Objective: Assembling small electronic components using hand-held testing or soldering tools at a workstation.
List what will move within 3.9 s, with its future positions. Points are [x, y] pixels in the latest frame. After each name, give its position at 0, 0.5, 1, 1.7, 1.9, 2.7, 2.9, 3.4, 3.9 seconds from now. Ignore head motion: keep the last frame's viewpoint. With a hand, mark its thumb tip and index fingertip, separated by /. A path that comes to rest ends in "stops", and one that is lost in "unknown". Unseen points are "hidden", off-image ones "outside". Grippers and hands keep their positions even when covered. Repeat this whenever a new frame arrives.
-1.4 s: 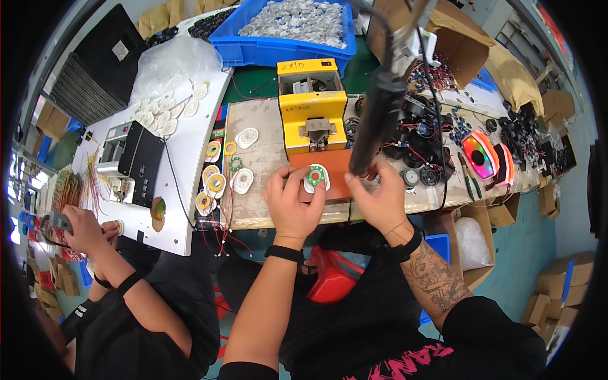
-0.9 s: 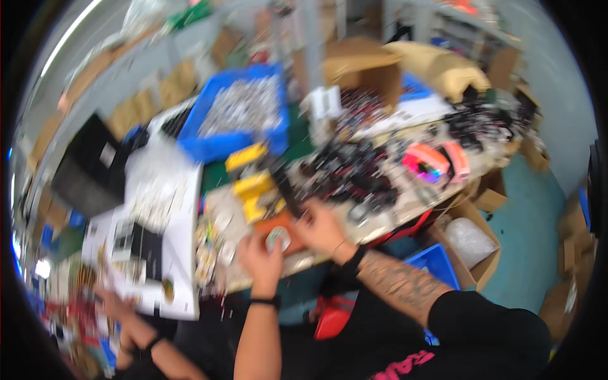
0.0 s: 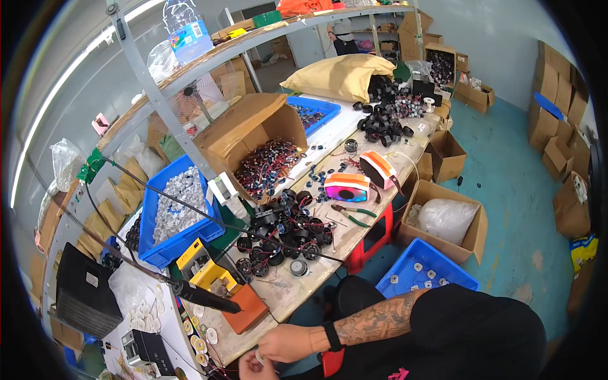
white plastic housing: [259, 357] [277, 361] [295, 364] [249, 374] [251, 364] [242, 357] [241, 358] [242, 360] [245, 363]
green and yellow ring circuit board: hidden hidden hidden [241, 373] [245, 365] [244, 360] [239, 357] [237, 360] [244, 363]
left hand: [263, 356]/[260, 354] [311, 372]/[303, 371] [299, 361]/[291, 361] [240, 372]/[230, 367] [248, 366]/[232, 359] [245, 371]/[230, 360] [240, 368]/[229, 357] [238, 368]/[232, 356] [241, 371]/[235, 359]
right hand: [269, 358]/[270, 353] [310, 373]/[310, 366] [302, 358]/[309, 356] [274, 277]/[273, 274] [268, 357]/[261, 351] [252, 363]/[242, 354] [253, 361]/[246, 355] [244, 356]/[247, 355] [247, 358]/[250, 353]

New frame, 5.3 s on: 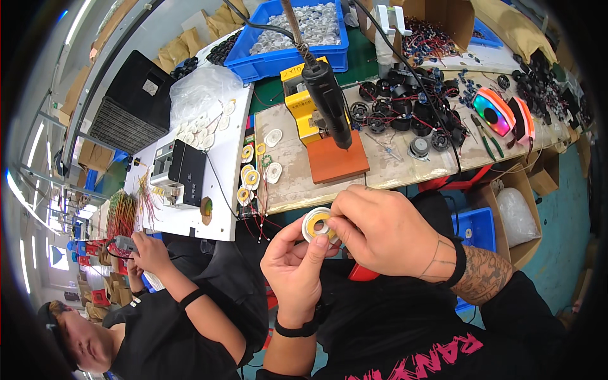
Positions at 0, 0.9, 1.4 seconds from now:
white plastic housing: [319, 226] [321, 221] [326, 166]
green and yellow ring circuit board: [320, 225] [319, 220] [327, 164]
black electric screwdriver: [327, 104] [327, 104] [305, 77]
left hand: [321, 235]/[309, 216] [320, 220]/[309, 209] [328, 166]/[322, 155]
right hand: [337, 225]/[344, 218] [327, 137]/[352, 88] [315, 75]/[302, 69]

